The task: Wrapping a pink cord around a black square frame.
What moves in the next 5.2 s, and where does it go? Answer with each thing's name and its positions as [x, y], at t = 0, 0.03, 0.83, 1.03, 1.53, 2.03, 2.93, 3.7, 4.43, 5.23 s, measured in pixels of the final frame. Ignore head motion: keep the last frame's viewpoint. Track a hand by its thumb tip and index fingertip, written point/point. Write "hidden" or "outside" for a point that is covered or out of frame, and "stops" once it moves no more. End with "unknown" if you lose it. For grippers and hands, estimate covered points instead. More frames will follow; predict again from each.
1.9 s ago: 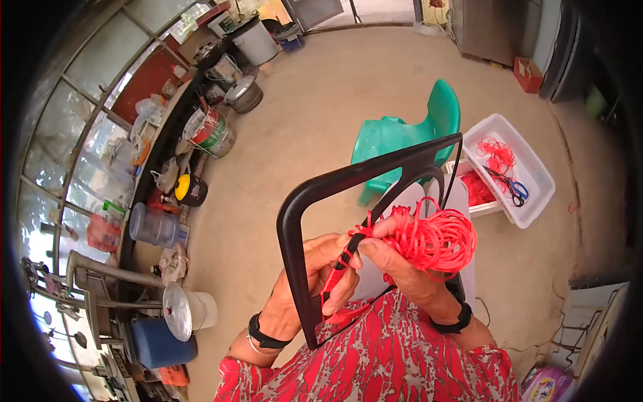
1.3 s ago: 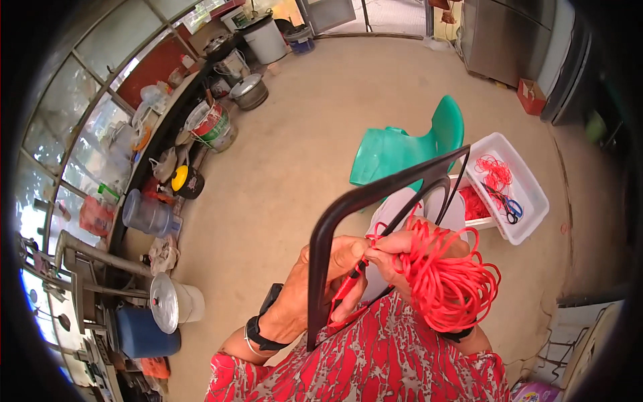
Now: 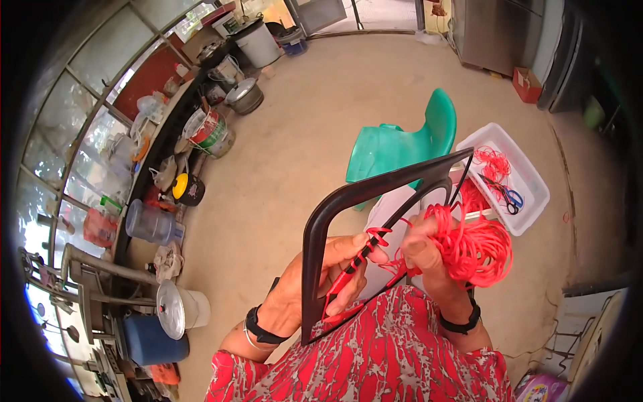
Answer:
black square frame with inner ring: [386, 231] [386, 231] [377, 226] [376, 226] [369, 221] [366, 219] [347, 215] [332, 219] [316, 226] [322, 229]
bundle of pink cord: [468, 247] [465, 246] [424, 235] [438, 234] [440, 248] [454, 230] [417, 204] [390, 233] [382, 234] [374, 239]
left hand: [353, 233]/[382, 258] [353, 234]/[383, 258] [341, 240]/[371, 260] [341, 239]/[370, 260] [330, 223]/[363, 244] [327, 226]/[359, 233] [339, 207]/[331, 204] [297, 229]/[304, 230] [273, 245]/[282, 244] [276, 252]/[299, 254]
right hand: [398, 242]/[395, 236] [403, 243]/[399, 237] [384, 246]/[383, 251] [401, 240]/[398, 243] [389, 251]/[393, 251] [399, 233]/[396, 235] [391, 201]/[377, 215] [333, 251]/[335, 251] [327, 249]/[325, 248] [323, 255]/[323, 253]

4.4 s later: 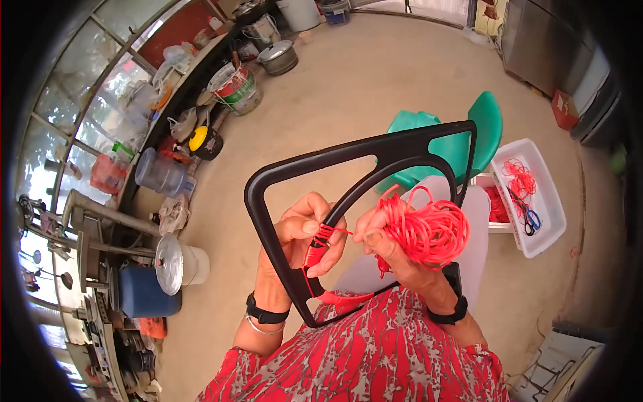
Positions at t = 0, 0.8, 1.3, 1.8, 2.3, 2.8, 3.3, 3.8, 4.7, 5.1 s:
black square frame with inner ring: [362, 209] [364, 213] [371, 217] [379, 203] [425, 174] [400, 206] [402, 216] [401, 221] stops
bundle of pink cord: [428, 231] [416, 234] [414, 240] [445, 216] [508, 215] [483, 257] [491, 278] [489, 278] [487, 283] [486, 285]
left hand: [311, 222]/[321, 223] [310, 229]/[334, 235] [326, 212]/[341, 212] [341, 199]/[353, 215] [399, 224]/[402, 212] [423, 241]/[426, 245] [438, 257]/[434, 268] [430, 258]/[429, 268] [430, 250]/[433, 268] [436, 262]/[434, 274]
right hand: [368, 236]/[365, 235] [360, 241]/[360, 238] [361, 248]/[359, 243] [413, 211]/[404, 220] [456, 204]/[450, 206] [483, 242]/[459, 241] [473, 271]/[468, 265] [473, 270]/[465, 263] [467, 272]/[460, 267] [467, 272]/[459, 269]

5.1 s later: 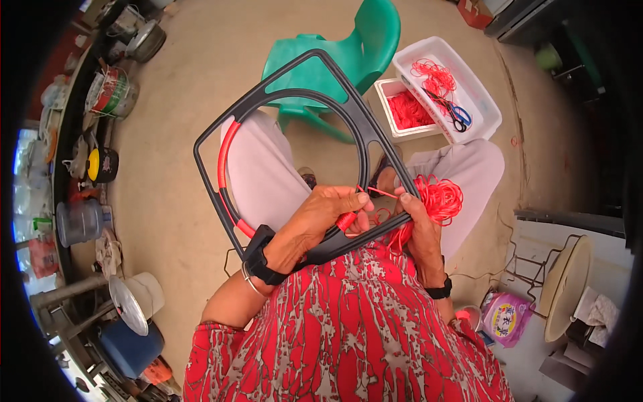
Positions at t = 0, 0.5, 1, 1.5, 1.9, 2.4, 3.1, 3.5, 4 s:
bundle of pink cord: [436, 203] [434, 203] [433, 201] [433, 200] [433, 199] [433, 201] [429, 211] [424, 216] [438, 214]
left hand: [365, 196]/[368, 210] [362, 202]/[363, 217] [352, 194]/[360, 210] [353, 212]/[356, 212] [349, 224]/[352, 222] [356, 219]/[359, 213] [353, 187]/[363, 190] [357, 204]/[358, 202] [357, 205]/[358, 207]
right hand: [407, 195]/[396, 193] [407, 195]/[396, 194] [407, 193]/[396, 193] [407, 192]/[395, 190] [407, 191]/[396, 190] [408, 192]/[396, 191] [420, 199]/[403, 199] [399, 224]/[391, 226] [418, 222]/[414, 225]

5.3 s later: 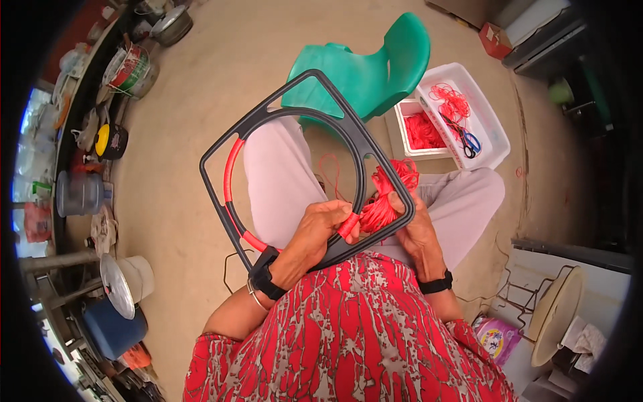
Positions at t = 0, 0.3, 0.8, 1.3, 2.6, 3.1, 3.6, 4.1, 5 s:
black square frame with inner ring: [304, 179] [305, 178] [313, 176] [310, 176] [312, 175] [317, 175] [313, 171] [318, 174] [316, 176]
bundle of pink cord: [388, 193] [382, 203] [400, 208] [408, 206] [559, 121] [353, 170] [357, 118] [355, 130] [347, 164]
left hand: [349, 204]/[356, 218] [350, 207]/[357, 219] [364, 204]/[369, 216] [361, 206]/[368, 216] [374, 205]/[364, 214] [370, 207]/[370, 218] [356, 197]/[360, 202] [352, 183]/[358, 191] [325, 183]/[329, 190]
right hand: [392, 192]/[387, 188] [417, 201]/[387, 194] [400, 213]/[400, 198] [414, 231]/[416, 227] [591, 122]/[546, 72] [354, 165]/[343, 159] [340, 164]/[334, 161] [352, 177]/[342, 173] [372, 201]/[376, 181]

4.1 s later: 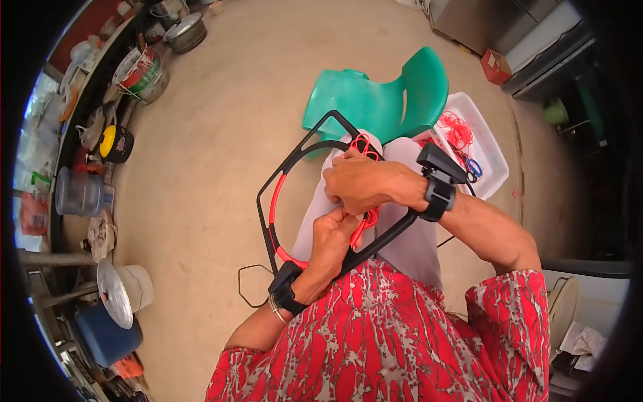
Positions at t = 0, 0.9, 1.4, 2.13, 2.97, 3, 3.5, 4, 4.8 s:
black square frame with inner ring: [330, 199] [329, 201] [340, 208] [338, 210] [337, 212] [337, 212] [347, 210] stops
bundle of pink cord: [364, 159] [356, 190] [458, 230] [474, 235] [388, 232] [387, 230] [376, 219] [415, 223] [467, 274]
left hand: [361, 208]/[366, 216] [337, 208]/[340, 215] [353, 219]/[355, 221] [383, 246]/[379, 246] [374, 242]/[376, 250] [373, 242]/[376, 250] [366, 229]/[380, 246] [351, 219]/[377, 247] [382, 241]/[381, 250]
right hand: [360, 203]/[350, 198] [378, 225]/[382, 207] [489, 206]/[475, 203] [489, 209]/[475, 213] [403, 222]/[388, 215] [397, 221]/[384, 214] [395, 221]/[369, 228] [444, 217]/[426, 204] [475, 260]/[465, 262]

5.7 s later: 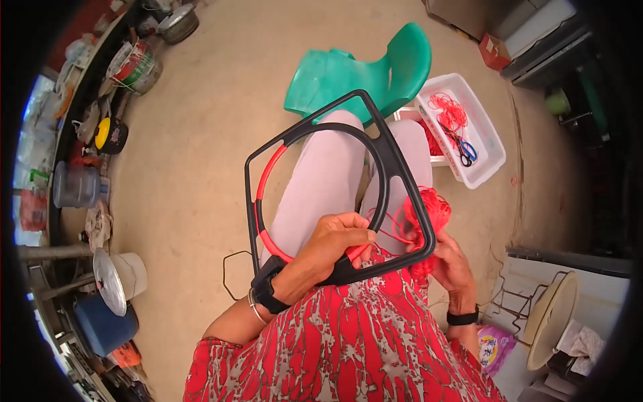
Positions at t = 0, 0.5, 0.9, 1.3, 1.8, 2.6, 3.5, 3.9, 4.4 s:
bundle of pink cord: [426, 221] [380, 214] [370, 211] [379, 223] [376, 210] [485, 246] [485, 259] [485, 268] [404, 237]
left hand: [373, 232]/[369, 234] [358, 218]/[365, 229] [351, 203]/[362, 223] [352, 206]/[368, 205] [357, 212]/[380, 237] [374, 240]/[376, 250] [365, 217]/[369, 243] [373, 241]/[367, 249] [366, 228]/[366, 246]
right hand: [432, 243]/[420, 226] [380, 221]/[375, 202] [389, 216]/[378, 211] [399, 209]/[365, 192] [406, 220]/[382, 197] [493, 245]/[488, 236] [503, 256]/[500, 246] [502, 262]/[497, 257] [405, 258]/[402, 249]

